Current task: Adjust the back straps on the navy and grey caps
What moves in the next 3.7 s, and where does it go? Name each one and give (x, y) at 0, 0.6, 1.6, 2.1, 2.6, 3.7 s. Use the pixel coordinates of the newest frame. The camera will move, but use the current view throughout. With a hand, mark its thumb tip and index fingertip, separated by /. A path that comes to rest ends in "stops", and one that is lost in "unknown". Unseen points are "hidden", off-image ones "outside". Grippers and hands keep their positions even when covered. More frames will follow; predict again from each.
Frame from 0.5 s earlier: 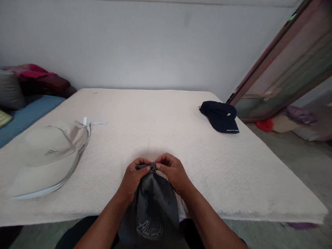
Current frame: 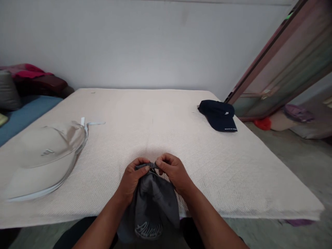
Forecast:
left hand: (151, 167)/(147, 162) (153, 169)/(151, 165) (156, 170)/(152, 171) (156, 172)/(154, 167) stops

